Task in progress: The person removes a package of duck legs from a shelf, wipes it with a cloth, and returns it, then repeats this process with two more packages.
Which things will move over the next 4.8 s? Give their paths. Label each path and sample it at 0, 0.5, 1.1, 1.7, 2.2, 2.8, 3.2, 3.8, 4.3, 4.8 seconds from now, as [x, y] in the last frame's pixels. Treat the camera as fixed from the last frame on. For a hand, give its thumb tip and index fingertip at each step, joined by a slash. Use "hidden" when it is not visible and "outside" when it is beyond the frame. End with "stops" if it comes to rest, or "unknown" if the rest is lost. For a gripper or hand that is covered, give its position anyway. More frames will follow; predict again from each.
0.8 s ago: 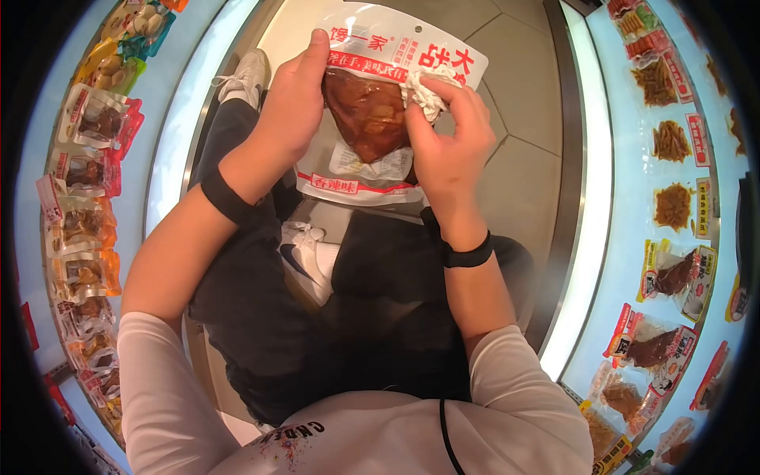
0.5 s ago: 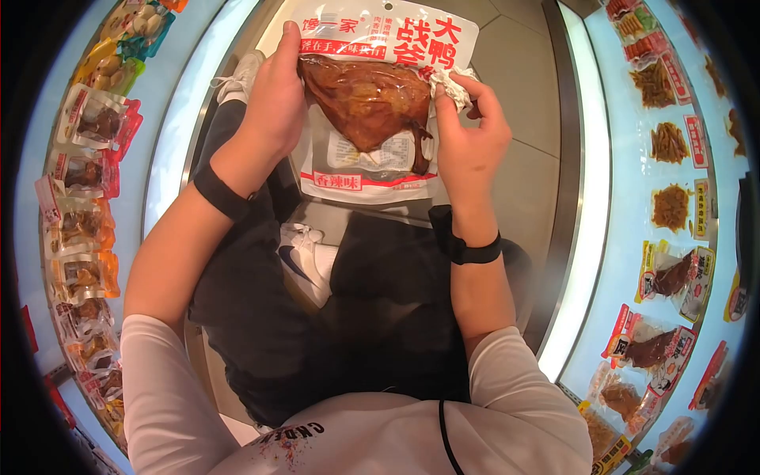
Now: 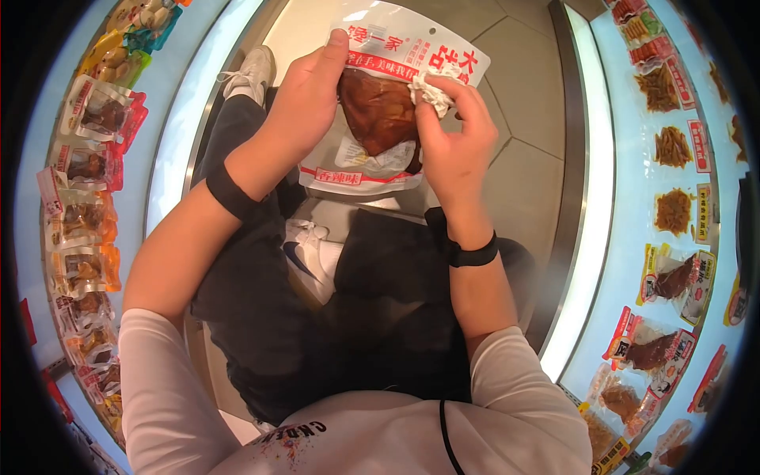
red and white duck leg package: [380, 102] [371, 89] [400, 104] [352, 81] [337, 69] [336, 76] [364, 99] [375, 124] [381, 104] [174, 135]
crumpled white cloth: [430, 94] [430, 90] [388, 101] [425, 95] [424, 104] [419, 114] [442, 102] [399, 107] [364, 125] [522, 113]
left hand: [344, 38]/[368, 69] [306, 15]/[353, 32] [364, 45]/[399, 69] [279, 26]/[316, 24] [247, 23]/[283, 17] [251, 20]/[283, 14] [304, 15]/[342, 36] [387, 66]/[377, 106] [355, 40]/[376, 70] [187, 40]/[235, 29]
right hand: [425, 104]/[432, 85] [413, 110]/[420, 88] [379, 126]/[381, 101] [416, 110]/[423, 94] [417, 118]/[421, 105] [420, 127]/[420, 110] [433, 106]/[435, 95] [386, 120]/[389, 103] [353, 156]/[352, 138] [523, 121]/[546, 103]

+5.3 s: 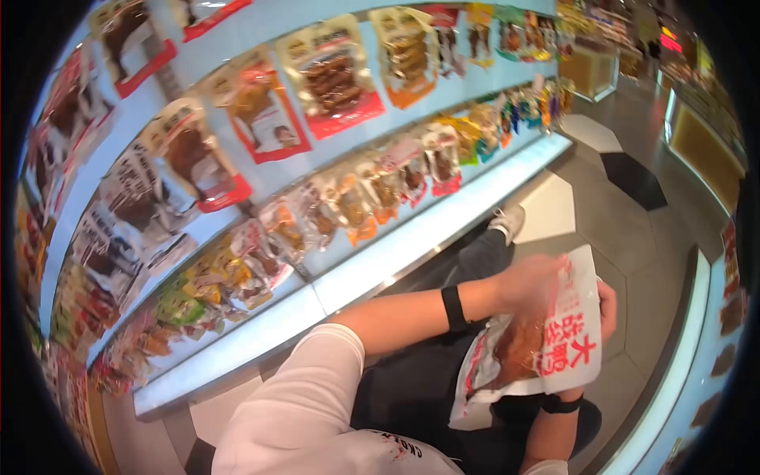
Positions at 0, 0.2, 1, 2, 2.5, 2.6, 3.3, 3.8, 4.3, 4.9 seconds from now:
red and white duck leg package: [532, 342] [451, 305] [64, 107] [85, 89] [69, 91] [73, 89] [79, 89] [93, 83] [77, 97] hidden
crumpled white cloth: [606, 316] [595, 323] [567, 340] [563, 346] [562, 348] [563, 349] [562, 356] [562, 350] [570, 342] [624, 450]
left hand: [563, 253]/[569, 281] [434, 208]/[458, 241] unknown
right hand: [566, 295]/[586, 286] [577, 283]/[580, 279] [581, 335]/[570, 336] [581, 338]/[570, 339] [578, 339]/[568, 343] [577, 339]/[567, 343] [579, 347]/[566, 348] [577, 341]/[569, 345] [583, 336]/[579, 335] [623, 453]/[628, 447]

